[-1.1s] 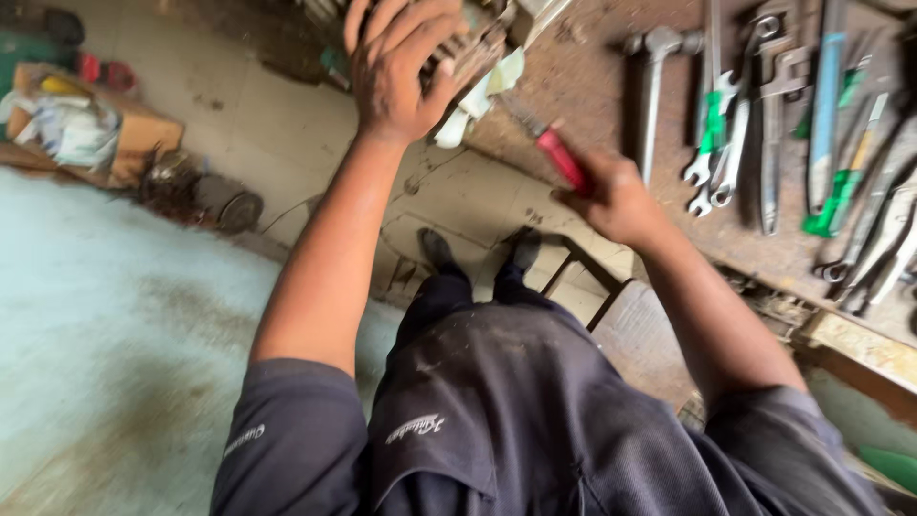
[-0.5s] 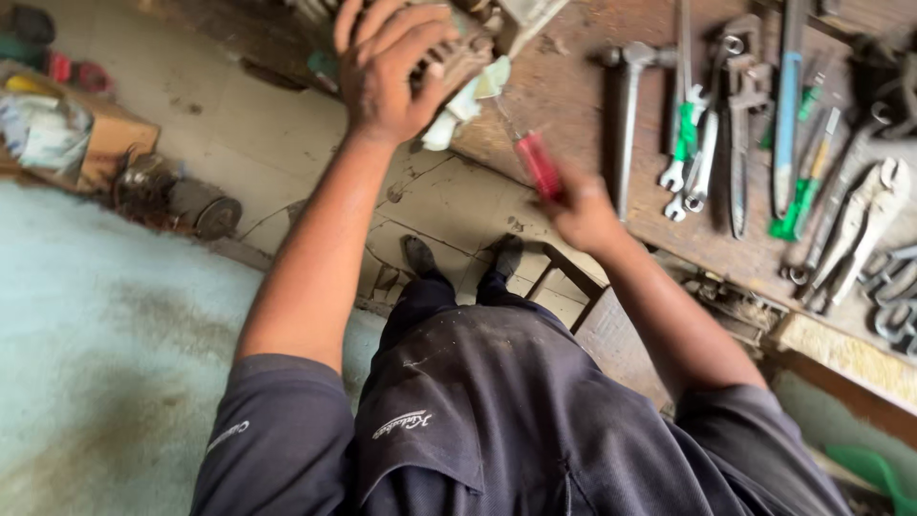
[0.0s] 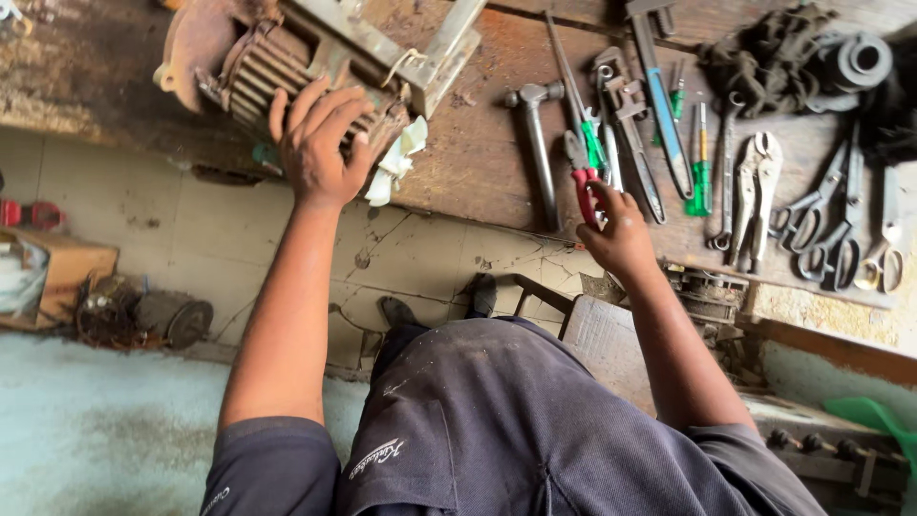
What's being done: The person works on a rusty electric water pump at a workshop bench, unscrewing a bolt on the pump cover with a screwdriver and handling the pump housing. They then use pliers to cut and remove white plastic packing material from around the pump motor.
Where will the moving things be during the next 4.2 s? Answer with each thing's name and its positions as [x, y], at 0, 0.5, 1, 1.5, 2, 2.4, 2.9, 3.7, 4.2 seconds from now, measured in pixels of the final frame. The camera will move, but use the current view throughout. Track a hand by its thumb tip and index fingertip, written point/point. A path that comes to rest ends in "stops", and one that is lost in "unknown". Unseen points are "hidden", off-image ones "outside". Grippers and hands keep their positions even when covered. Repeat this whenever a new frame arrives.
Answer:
red-handled pliers: [583, 178] [559, 164] stops
dark steel chisel: [569, 97] [569, 97] [571, 112] [574, 129] [480, 107] [450, 116] [436, 111] [459, 146] [434, 177]
left hand: [365, 128]/[366, 109] [364, 133]/[367, 110] [364, 133]/[364, 113] [359, 134]/[361, 116] [451, 124]/[452, 89] [434, 150]/[430, 118] [418, 145]/[413, 127] [437, 229]/[437, 223] [435, 185]/[451, 184]
right hand: [580, 227]/[594, 179] [580, 168]/[585, 154] [576, 130]/[580, 122] [582, 152]/[586, 139] [456, 120]/[466, 110] [443, 111]/[456, 101] [429, 106]/[444, 89] [460, 161]/[459, 151] [448, 207]/[460, 188]

